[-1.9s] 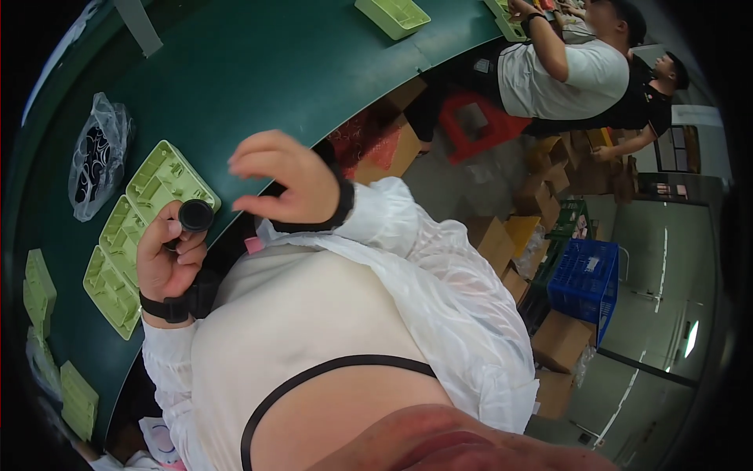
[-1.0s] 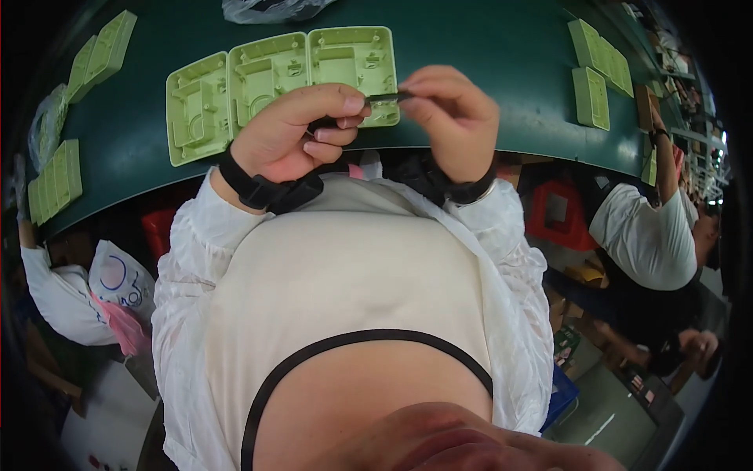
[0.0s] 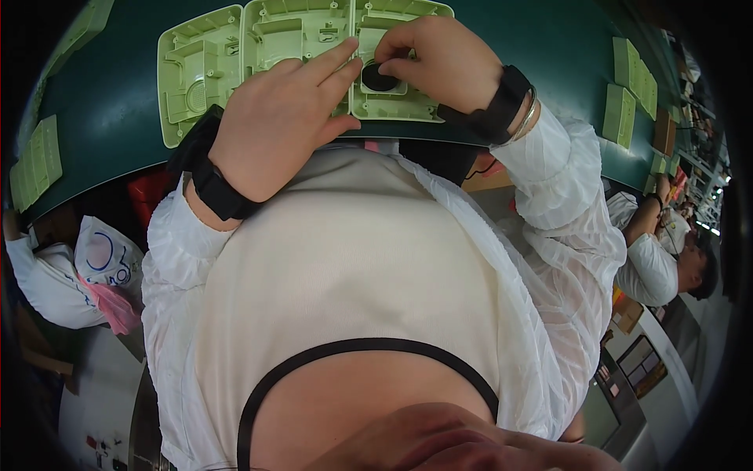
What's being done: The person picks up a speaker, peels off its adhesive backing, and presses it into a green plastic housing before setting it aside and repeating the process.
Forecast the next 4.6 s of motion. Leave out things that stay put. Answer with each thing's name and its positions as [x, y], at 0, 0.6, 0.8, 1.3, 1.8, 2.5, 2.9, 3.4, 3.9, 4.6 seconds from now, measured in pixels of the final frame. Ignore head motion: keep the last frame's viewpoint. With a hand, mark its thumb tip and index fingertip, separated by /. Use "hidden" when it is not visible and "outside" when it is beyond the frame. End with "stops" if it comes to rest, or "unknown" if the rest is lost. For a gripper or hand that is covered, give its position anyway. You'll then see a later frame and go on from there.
green plastic housing: [400, 59] [400, 59] [400, 59] [400, 59] [400, 59] [400, 59] [400, 59] [398, 51] [583, 96] [606, 104]
left hand: [342, 123]/[353, 68] [343, 121]/[356, 69] [342, 120]/[357, 68] [348, 117]/[362, 65] [351, 122]/[357, 70] [348, 121]/[356, 70] [349, 119]/[358, 68] [337, 121]/[351, 72] [154, 84]/[151, 70] [257, 48]/[270, 35]
right hand: [388, 70]/[385, 59] [391, 65]/[397, 64] [389, 63]/[398, 62] [394, 55]/[400, 52] [381, 130]/[385, 76] [382, 121]/[374, 79] [387, 116]/[386, 73] [374, 126]/[365, 95] [561, 130]/[569, 111] [591, 124]/[600, 112]

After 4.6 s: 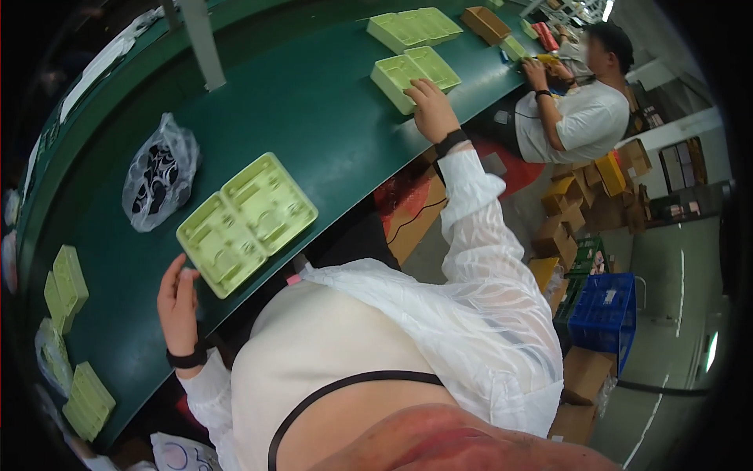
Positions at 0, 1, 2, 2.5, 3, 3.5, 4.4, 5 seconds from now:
round black speaker: hidden [230, 256] [217, 234] [216, 233] [221, 232] [263, 240] [286, 230] [275, 209]
stack of round black speakers: hidden [225, 263] [209, 261] [202, 260] [216, 256] [229, 263] [260, 260] hidden
left hand: [181, 269]/[184, 256] [209, 247]/[228, 220] [215, 244]/[217, 240] [217, 242]/[218, 239] [231, 243]/[227, 239] [249, 257]/[248, 255] [265, 237]/[274, 237] [256, 263]/[243, 219]
right hand: [414, 106]/[406, 91] [243, 244]/[230, 238] [239, 247]/[228, 240] [241, 248]/[227, 243] [244, 233]/[237, 227] [293, 217]/[289, 216] [310, 225]/[301, 213] [282, 198]/[278, 192]

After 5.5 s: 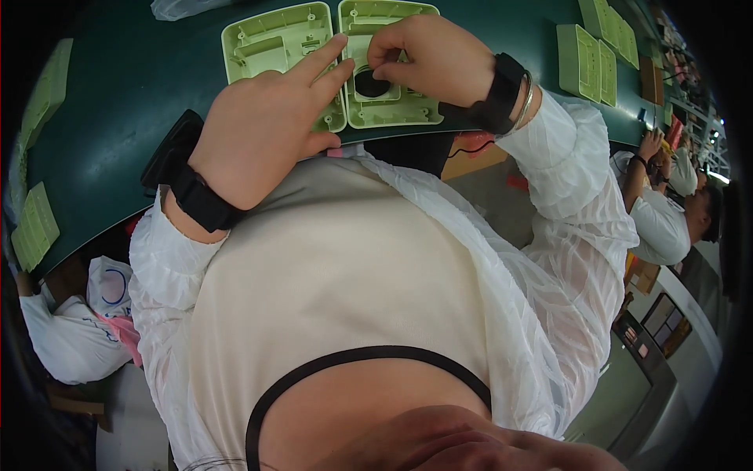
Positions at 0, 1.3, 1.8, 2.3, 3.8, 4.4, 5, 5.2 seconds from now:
green plastic housing: [389, 64] [389, 64] [389, 64] [389, 64] [366, 56] [552, 67] [586, 78] [588, 80]
round black speaker: [372, 82] [351, 79] [349, 79] [349, 79] [349, 79] [349, 79] hidden hidden
stack of round black speakers: hidden hidden hidden hidden hidden [178, 121] [173, 103] hidden
right hand: [384, 73]/[380, 62] [364, 78]/[373, 72] [375, 62]/[375, 42] [355, 130]/[369, 65] [347, 134]/[343, 95] [521, 96]/[523, 76] [582, 104]/[586, 85] [583, 104]/[589, 86]

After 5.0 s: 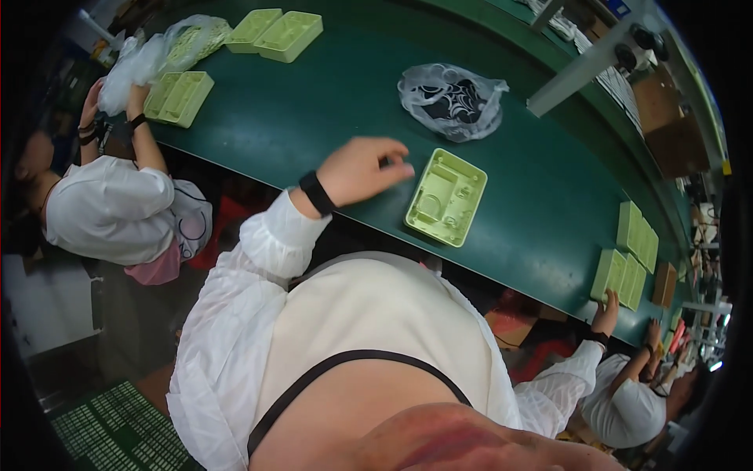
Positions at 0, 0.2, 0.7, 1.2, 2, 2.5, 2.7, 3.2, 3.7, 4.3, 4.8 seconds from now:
green plastic housing: [446, 197] [446, 197] [446, 197] [446, 197] [458, 200] [470, 204] stops
green plastic housing: [291, 35] [291, 35] [293, 40] [291, 53] [401, 176] [417, 176] stops
green plastic housing: [253, 31] [253, 31] [254, 30] [257, 43] [349, 148] [357, 150] stops
round black speaker: hidden hidden hidden hidden hidden hidden [436, 222] [462, 218] [460, 207] [454, 204] [448, 210]
stack of round black speakers: [385, 161] hidden hidden hidden hidden [421, 210] [428, 220] [424, 213] [416, 199] [422, 201] [422, 213]
left hand: [403, 168]/[400, 151] [322, 73]/[314, 70] [265, 41]/[257, 39] [268, 55]/[258, 54] [373, 182]/[360, 175] [420, 192]/[449, 200] [427, 202]/[456, 206] [435, 201]/[455, 205] [442, 212]/[443, 210] [445, 214]/[446, 211] [443, 221]/[441, 217]
right hand: [601, 304]/[608, 288] [602, 301]/[610, 286] [450, 261]/[461, 228] [447, 250]/[450, 242] [457, 249]/[458, 241] [462, 228]/[465, 206] [446, 228]/[449, 204] [462, 227]/[470, 213] [466, 223]/[475, 208] [461, 228]/[462, 219] [458, 227]/[460, 218]

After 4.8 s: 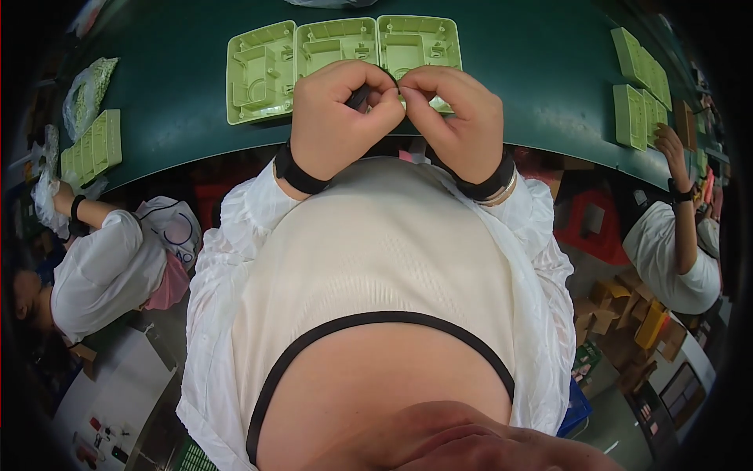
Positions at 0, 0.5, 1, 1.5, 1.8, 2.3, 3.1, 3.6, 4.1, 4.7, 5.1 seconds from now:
round black speaker: [389, 79] [383, 115] [396, 107] [428, 109] [439, 73] [412, 94] [409, 93] [409, 93] [416, 86] stops
stack of round black speakers: [358, 97] [343, 103] [372, 95] hidden hidden hidden hidden hidden hidden hidden hidden
white adhesive backing ring: [398, 87] [512, 173] hidden hidden hidden hidden hidden hidden hidden hidden hidden
left hand: [389, 95]/[385, 91] [370, 118]/[375, 115] [390, 107]/[396, 109] [401, 108]/[413, 112] [361, 100]/[360, 61] [380, 117]/[382, 67] [380, 117]/[381, 67] [381, 117]/[381, 68] [383, 116]/[384, 67] [375, 112]/[378, 62] [380, 107]/[383, 56]
right hand: [412, 95]/[409, 82] [522, 170]/[520, 165] [527, 182]/[526, 169] [458, 121]/[462, 104] [460, 72]/[460, 67] [418, 78]/[417, 72] [420, 75]/[419, 77] [419, 81]/[419, 78] [433, 99]/[431, 59] [404, 115]/[396, 70] [414, 113]/[410, 78]

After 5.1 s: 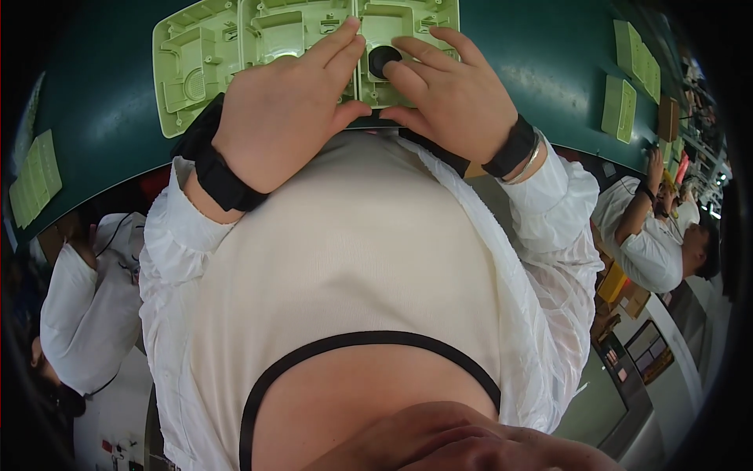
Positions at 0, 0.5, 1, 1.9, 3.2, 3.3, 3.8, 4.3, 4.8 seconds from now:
green plastic housing: [408, 51] [408, 51] [463, 58] [609, 101] [635, 150] stops
round black speaker: hidden hidden hidden [288, 61] [324, 65] [317, 65] [311, 59] [319, 72] [404, 118]
stack of round black speakers: hidden hidden [288, 90] [280, 69] [255, 95] [255, 96] [264, 93] [278, 96] [329, 114]
white adhesive backing ring: hidden hidden hidden hidden hidden hidden hidden [332, 85] [451, 115]
left hand: [351, 110]/[356, 46] [346, 110]/[346, 50] [336, 97]/[331, 43] [242, 48]/[306, 28] [308, 89]/[308, 82] [306, 87]/[307, 79] [314, 83]/[316, 78] [324, 94]/[322, 89] [368, 125]/[370, 120]
right hand: [392, 113]/[389, 71] [384, 111]/[384, 69] [445, 112]/[442, 87] [607, 125]/[613, 108] [355, 66]/[353, 36] [344, 91]/[330, 74] [351, 89]/[333, 79] [353, 95]/[348, 85] [480, 116]/[482, 108]

